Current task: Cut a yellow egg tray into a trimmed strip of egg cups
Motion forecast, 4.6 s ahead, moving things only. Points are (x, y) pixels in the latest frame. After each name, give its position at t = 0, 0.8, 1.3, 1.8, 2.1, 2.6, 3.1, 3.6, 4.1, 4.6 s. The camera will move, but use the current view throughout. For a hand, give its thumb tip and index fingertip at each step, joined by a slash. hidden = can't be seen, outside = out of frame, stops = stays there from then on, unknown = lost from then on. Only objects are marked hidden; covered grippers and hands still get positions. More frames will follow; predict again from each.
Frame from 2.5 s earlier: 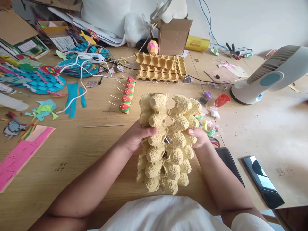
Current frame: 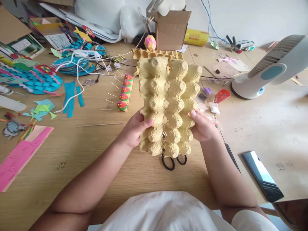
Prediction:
yellow egg tray strip: (154, 108) (157, 119) (154, 110) (153, 107) (152, 107) (143, 103) (148, 112) (147, 124) (146, 124) (143, 118)
yellow egg tray piece with two rows of cups: (183, 108) (178, 119) (178, 111) (177, 109) (177, 108) (186, 107) (182, 97) (164, 68) stops
black-handled scissors: (172, 158) (172, 158) (172, 158) (172, 158) (172, 158) (172, 158) (172, 158) (172, 158) (172, 158) (170, 151)
left hand: (154, 120)/(156, 109) (152, 121)/(167, 123) (157, 119)/(156, 111) (156, 118)/(154, 111) (154, 117)/(151, 109) (149, 112)/(147, 105) (152, 112)/(151, 111) (150, 122)/(149, 119) (150, 122)/(148, 119) (149, 127)/(143, 118)
right hand: (190, 111)/(183, 104) (174, 116)/(165, 115) (183, 111)/(182, 104) (182, 110)/(183, 107) (183, 110)/(184, 106) (193, 105)/(191, 102) (189, 89)/(189, 90) (171, 68)/(169, 70) (171, 85)/(170, 85) (171, 158)/(174, 156)

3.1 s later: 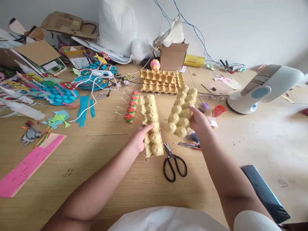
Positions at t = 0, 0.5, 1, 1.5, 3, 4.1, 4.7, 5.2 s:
yellow egg tray strip: (152, 124) (150, 135) (149, 135) (148, 130) (158, 133) (141, 149) (155, 142) (160, 143)
yellow egg tray piece with two rows of cups: (182, 112) (166, 86) stops
black-handled scissors: (173, 162) (173, 162) (173, 162) (171, 162) (185, 158) (188, 158) (191, 152) (184, 152)
left hand: (155, 124)/(154, 123) (153, 133)/(152, 130) (153, 134)/(151, 131) (152, 138)/(147, 129) (159, 139)/(161, 133) (141, 136)/(158, 145) (151, 148)/(156, 131) (157, 149)/(160, 133)
right hand: (188, 105)/(188, 105) (172, 86)/(171, 87) (172, 101)/(172, 100) (172, 170)/(174, 167) (171, 160)/(170, 148) (187, 155)/(180, 146) (181, 148)/(181, 140) (174, 153)/(176, 142)

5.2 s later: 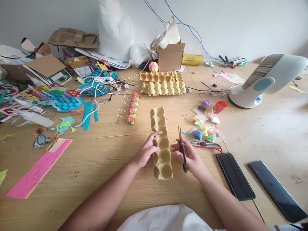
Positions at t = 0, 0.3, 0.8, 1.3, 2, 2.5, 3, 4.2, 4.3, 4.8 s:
yellow egg tray strip: (161, 142) (159, 139) (158, 138) (158, 138) (156, 132) (158, 128) (161, 128) (155, 120) (155, 120) (148, 113)
black-handled scissors: (182, 149) (184, 121) (173, 97) (174, 107) (168, 138) (172, 137) (174, 141) (173, 147) (173, 147) (180, 144)
left hand: (158, 149)/(161, 133) (158, 145)/(158, 131) (157, 144)/(157, 130) (156, 143)/(156, 129) (156, 138)/(145, 123) (158, 139)/(159, 131) (160, 141)/(160, 134) (154, 139)/(153, 129) stops
right hand: (175, 152)/(177, 141) (179, 117)/(179, 121) (166, 92)/(169, 94) (169, 104)/(169, 108) (162, 142)/(167, 132) (165, 140)/(170, 130) (167, 143)/(170, 134) (164, 150)/(170, 139) (164, 149)/(169, 139) (173, 141)/(173, 136)

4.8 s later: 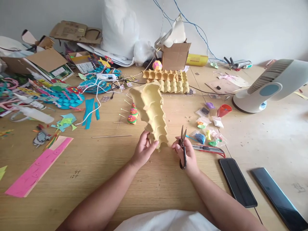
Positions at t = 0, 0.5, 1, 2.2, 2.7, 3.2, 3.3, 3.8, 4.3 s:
yellow egg tray strip: (152, 114) (178, 160) (168, 148) (148, 112) (147, 114) (162, 117) (163, 116) (160, 114) (156, 112)
black-handled scissors: (183, 147) (186, 141) (185, 144) (177, 149) (172, 154) (179, 149) (179, 152) (183, 147) (178, 150)
left hand: (157, 141)/(155, 131) (156, 143)/(158, 139) (155, 139)/(149, 127) (152, 135)/(150, 124) (146, 132)/(149, 125) (158, 140)/(159, 131) (160, 142)/(161, 131) (166, 148)/(163, 130) (159, 140)/(158, 130)
right hand: (176, 144)/(176, 138) (183, 142)/(176, 141) (175, 148)/(177, 140) (172, 150)/(174, 142) (170, 157)/(170, 147) (171, 152)/(177, 141) (169, 155)/(176, 144) (174, 150)/(180, 140) (174, 154)/(176, 144)

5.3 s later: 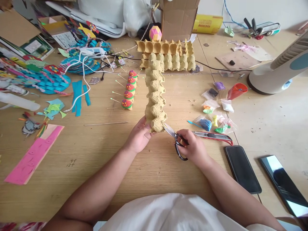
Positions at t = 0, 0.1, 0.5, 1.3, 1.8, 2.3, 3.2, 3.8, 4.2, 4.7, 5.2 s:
yellow egg tray strip: (155, 96) (157, 98) (155, 97) (156, 99) (157, 97) (153, 93) (153, 94) (153, 96) (148, 89) (136, 81) (128, 79)
left hand: (151, 123)/(154, 114) (151, 123)/(154, 114) (151, 123)/(155, 114) (153, 123)/(155, 114) (154, 125)/(156, 115) (155, 126)/(154, 115) (155, 126)/(155, 116) (156, 126)/(154, 116) (155, 126)/(152, 115) (156, 127)/(151, 116) (159, 130)/(150, 116)

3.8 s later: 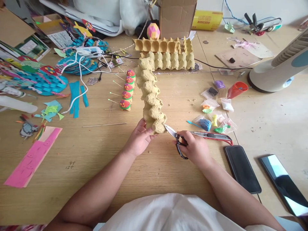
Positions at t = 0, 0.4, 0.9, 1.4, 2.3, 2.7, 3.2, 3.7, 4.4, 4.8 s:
yellow egg tray strip: (151, 96) (145, 90) (133, 82) (125, 80) (123, 85) (121, 84) (110, 71) (115, 74) (120, 75) (113, 74)
left hand: (154, 128)/(153, 117) (154, 127)/(151, 116) (155, 128)/(149, 117) (158, 131)/(148, 117) (158, 132)/(148, 116) (158, 134)/(148, 117) (158, 135)/(146, 117) (158, 134)/(149, 119) (158, 133)/(148, 119) (156, 132)/(145, 115)
right hand: (175, 140)/(177, 135) (174, 142)/(176, 137) (172, 142)/(175, 137) (172, 142)/(174, 138) (169, 145)/(174, 140) (170, 145)/(174, 139) (169, 145)/(173, 144) (168, 142)/(173, 144) (169, 142)/(174, 144) (168, 145)/(175, 146)

